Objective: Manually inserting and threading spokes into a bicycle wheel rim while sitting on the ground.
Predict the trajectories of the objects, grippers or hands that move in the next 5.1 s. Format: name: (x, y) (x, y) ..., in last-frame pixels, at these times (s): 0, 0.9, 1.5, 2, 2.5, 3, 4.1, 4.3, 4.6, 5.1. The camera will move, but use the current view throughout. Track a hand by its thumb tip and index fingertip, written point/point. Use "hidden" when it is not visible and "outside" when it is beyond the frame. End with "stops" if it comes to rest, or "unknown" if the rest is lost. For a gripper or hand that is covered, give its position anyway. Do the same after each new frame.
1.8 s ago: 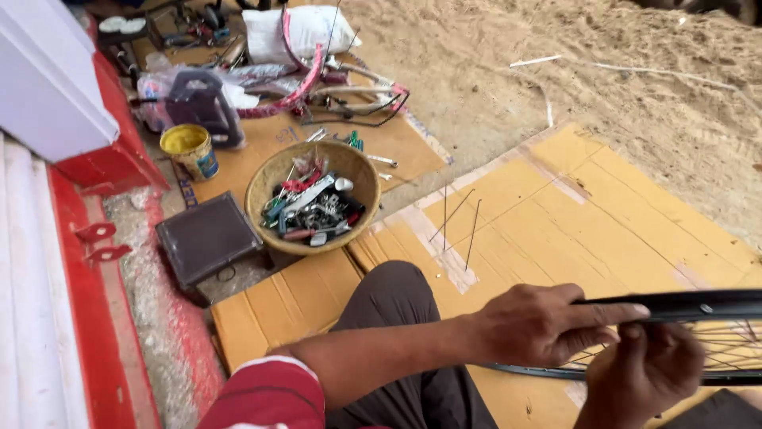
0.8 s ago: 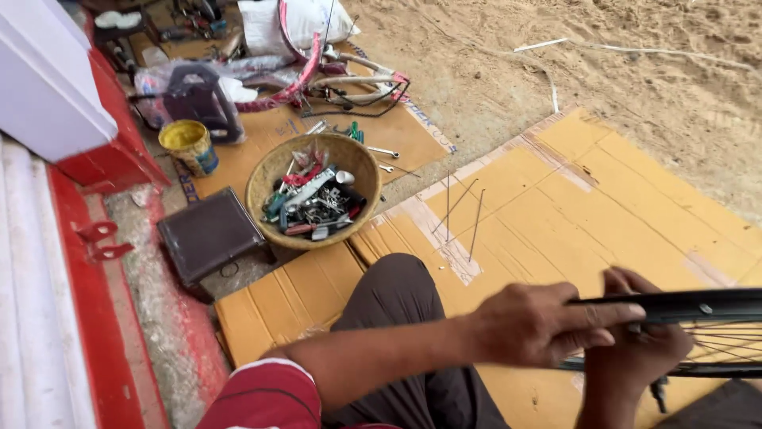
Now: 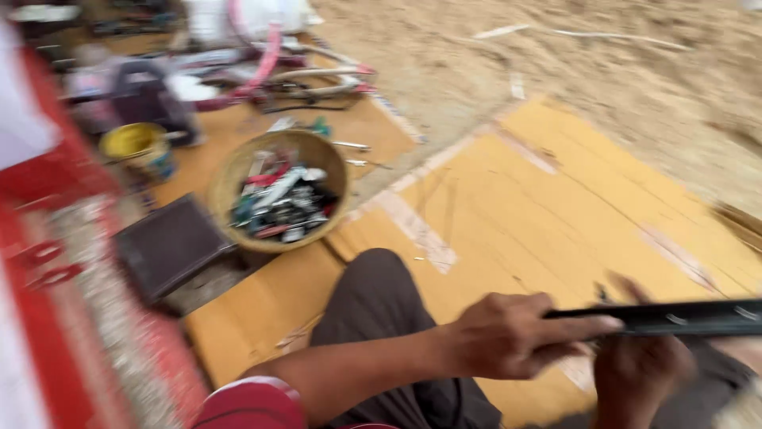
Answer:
black spoked bicycle wheel: (655, 324) (729, 302) (708, 342) (688, 316) (672, 284) (704, 295) (636, 297) (635, 289) (649, 289) (666, 290)
small round metal spoke wrench: hidden (604, 339) (581, 361) (599, 339) (621, 311) hidden (586, 300) (567, 296) (572, 332) (589, 329)
left hand: (582, 361)/(606, 326) (596, 348)/(622, 310) (564, 365)/(592, 338) (582, 359)/(572, 281) (603, 370)/(591, 294) (596, 355)/(625, 308) (552, 303)/(568, 278) (553, 301)/(570, 276) (573, 331)/(578, 283) (588, 357)/(576, 280)
right hand: (678, 323)/(661, 297) (585, 344)/(588, 298) (552, 352)/(563, 317) (588, 350)/(612, 348) (625, 352)/(610, 320) (629, 301)/(672, 301) (566, 302)/(615, 282) (544, 305)/(581, 274) (553, 315)/(570, 293) (564, 320)/(585, 318)

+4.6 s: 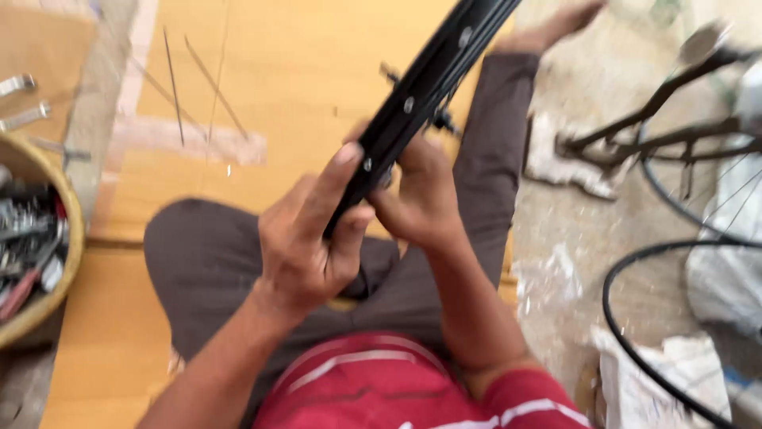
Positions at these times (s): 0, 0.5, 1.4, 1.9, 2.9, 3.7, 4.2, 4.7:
black spoked bicycle wheel: (417, 101) (431, 97) (463, 81) (448, 107) (420, 115) (400, 127) (410, 135) (421, 140)
small round metal spoke wrench: (383, 179) (396, 161) (400, 173) (421, 185) (445, 138) (364, 138) (371, 154) (384, 153)
left hand: (374, 206)/(344, 151) (401, 230)/(337, 151) (413, 233)/(353, 158) (427, 259)/(374, 183) (352, 238)/(344, 198) (356, 236)/(345, 187) (368, 241)/(358, 195) (370, 237)/(366, 195)
right hand: (357, 174)/(358, 137) (371, 167)/(387, 152) (398, 170)/(426, 141) (465, 182)/(437, 175) (440, 145)/(440, 128) (394, 161)/(365, 132) (363, 167)/(376, 133) (371, 143)/(371, 120)

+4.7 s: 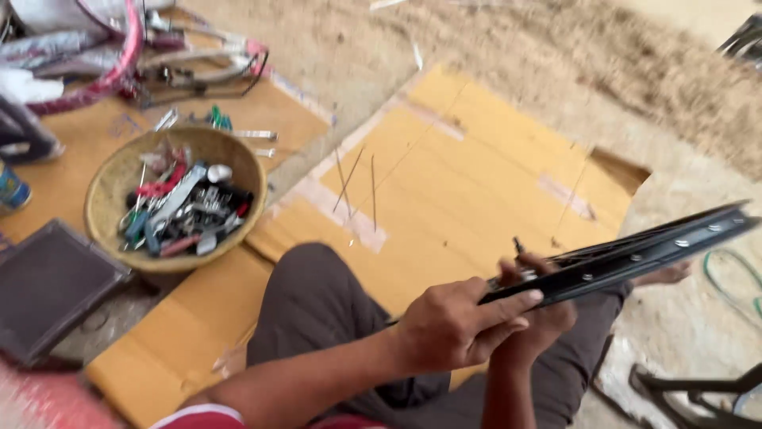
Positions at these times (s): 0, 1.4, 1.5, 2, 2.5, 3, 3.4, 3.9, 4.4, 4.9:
black spoked bicycle wheel: (589, 267) (606, 239) (608, 248) (597, 223) (598, 237) (597, 235) (594, 229) (592, 232) (599, 227) (606, 242)
small round metal spoke wrench: (527, 275) hidden hidden (538, 263) (536, 270) hidden hidden hidden hidden hidden
left hand: (518, 318)/(535, 285) (526, 301)/(541, 268) (530, 300)/(545, 268) (504, 283)/(522, 243) (506, 287)/(526, 252) (506, 293)/(527, 256) (505, 290)/(524, 254) (504, 291)/(524, 255) (513, 303)/(532, 269) (514, 323)/(535, 289)
right hand: (521, 264)/(526, 250) (513, 271)/(524, 249) (528, 250)/(548, 245) (547, 272)/(548, 262) (523, 267)/(530, 252) (545, 265)/(552, 253) (559, 261)/(532, 243) (529, 279)/(519, 253) (503, 272)/(522, 248) (511, 293)/(529, 275)

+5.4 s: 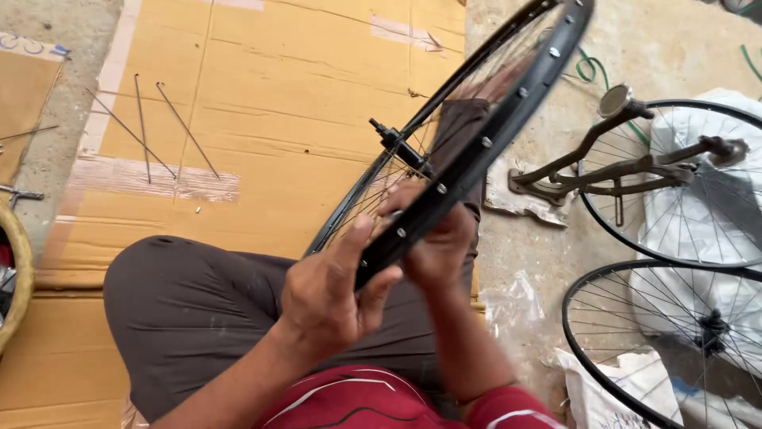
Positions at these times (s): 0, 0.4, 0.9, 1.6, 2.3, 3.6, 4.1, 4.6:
black spoked bicycle wheel: (443, 141) (435, 142) (445, 144) (406, 141) (341, 187) (449, 137) (436, 147) (441, 139)
small round metal spoke wrench: (396, 217) (397, 210) (377, 221) (344, 209) (328, 179) (374, 188) (366, 206) hidden
left hand: (399, 270)/(360, 215) (401, 270)/(362, 214) (374, 275)/(366, 234) (325, 245)/(327, 215) (300, 212)/(298, 179) (349, 254)/(351, 210) (337, 258)/(340, 216) (357, 260)/(358, 217)
right hand: (375, 229)/(388, 202) (379, 207)/(407, 199) (410, 242)/(371, 209) (333, 240)/(327, 201) (307, 185)/(320, 162) (371, 190)/(373, 168) (363, 205)/(336, 171) (334, 212)/(341, 177)

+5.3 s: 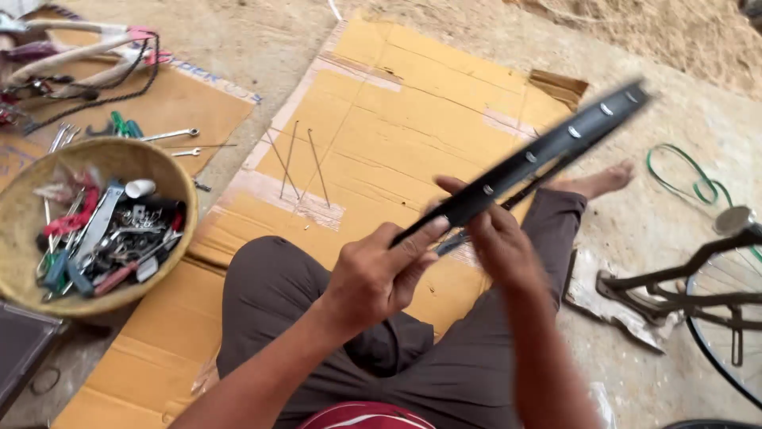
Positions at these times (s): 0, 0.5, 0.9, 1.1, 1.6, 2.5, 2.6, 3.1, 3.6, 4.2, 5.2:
black spoked bicycle wheel: (512, 173) (520, 200) (537, 193) (555, 201) (546, 193) (551, 201) (554, 203) (559, 203) (545, 184) (545, 193) (549, 188)
small round metal spoke wrench: hidden hidden (487, 239) (496, 248) (501, 228) (500, 239) (506, 239) (496, 237) (508, 189) hidden (473, 227)
left hand: (433, 245)/(442, 209) (432, 278)/(443, 246) (483, 300)/(488, 256) (483, 296)/(466, 232) (486, 289)/(459, 221) (486, 296)/(461, 224) (493, 295)/(468, 224) (477, 293)/(466, 240) (468, 265)/(481, 221) (460, 258)/(480, 225) (438, 257)/(461, 228)
right hand: (467, 208)/(465, 176) (443, 247)/(443, 223) (494, 241)/(505, 229) (538, 241)/(506, 213) (505, 267)/(489, 240) (476, 250)/(500, 229) (484, 234)/(516, 229) (528, 247)/(493, 193) (527, 223)/(508, 181) (504, 238)/(487, 217) (431, 230)/(445, 215)

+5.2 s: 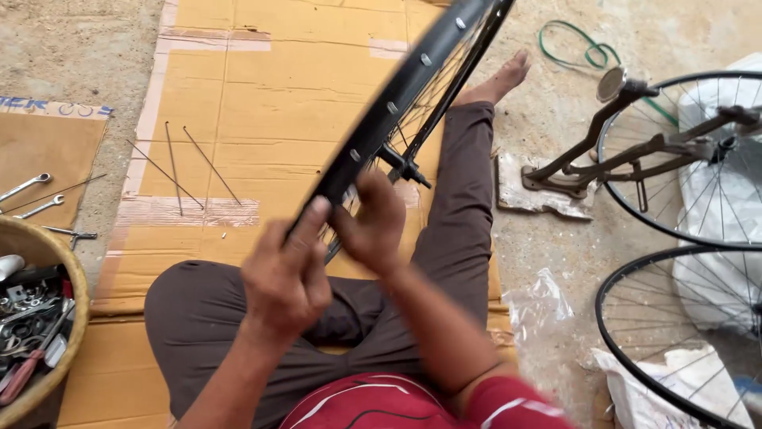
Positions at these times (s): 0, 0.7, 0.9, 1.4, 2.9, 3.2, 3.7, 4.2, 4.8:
black spoked bicycle wheel: (399, 131) (392, 136) (397, 136) (397, 159) (383, 146) (371, 141) (346, 143) (392, 148) (396, 152)
small round metal spoke wrench: (349, 195) (322, 229) (347, 211) (349, 233) (384, 199) (380, 196) (357, 188) (350, 198) (342, 210)
left hand: (321, 242)/(326, 206) (300, 256)/(304, 226) (311, 248)/(314, 218) (305, 265)/(310, 237) (375, 246)/(330, 201) (365, 246)/(318, 200) (351, 240)/(301, 189) (335, 253)/(342, 212) (335, 242)/(329, 204)
right hand: (307, 215)/(315, 194) (326, 227)/(315, 206) (305, 226)/(311, 214) (315, 242)/(309, 221) (359, 195)/(356, 169) (370, 193)/(370, 166) (366, 208)/(376, 192) (359, 195)/(352, 171) (355, 179)/(318, 174)

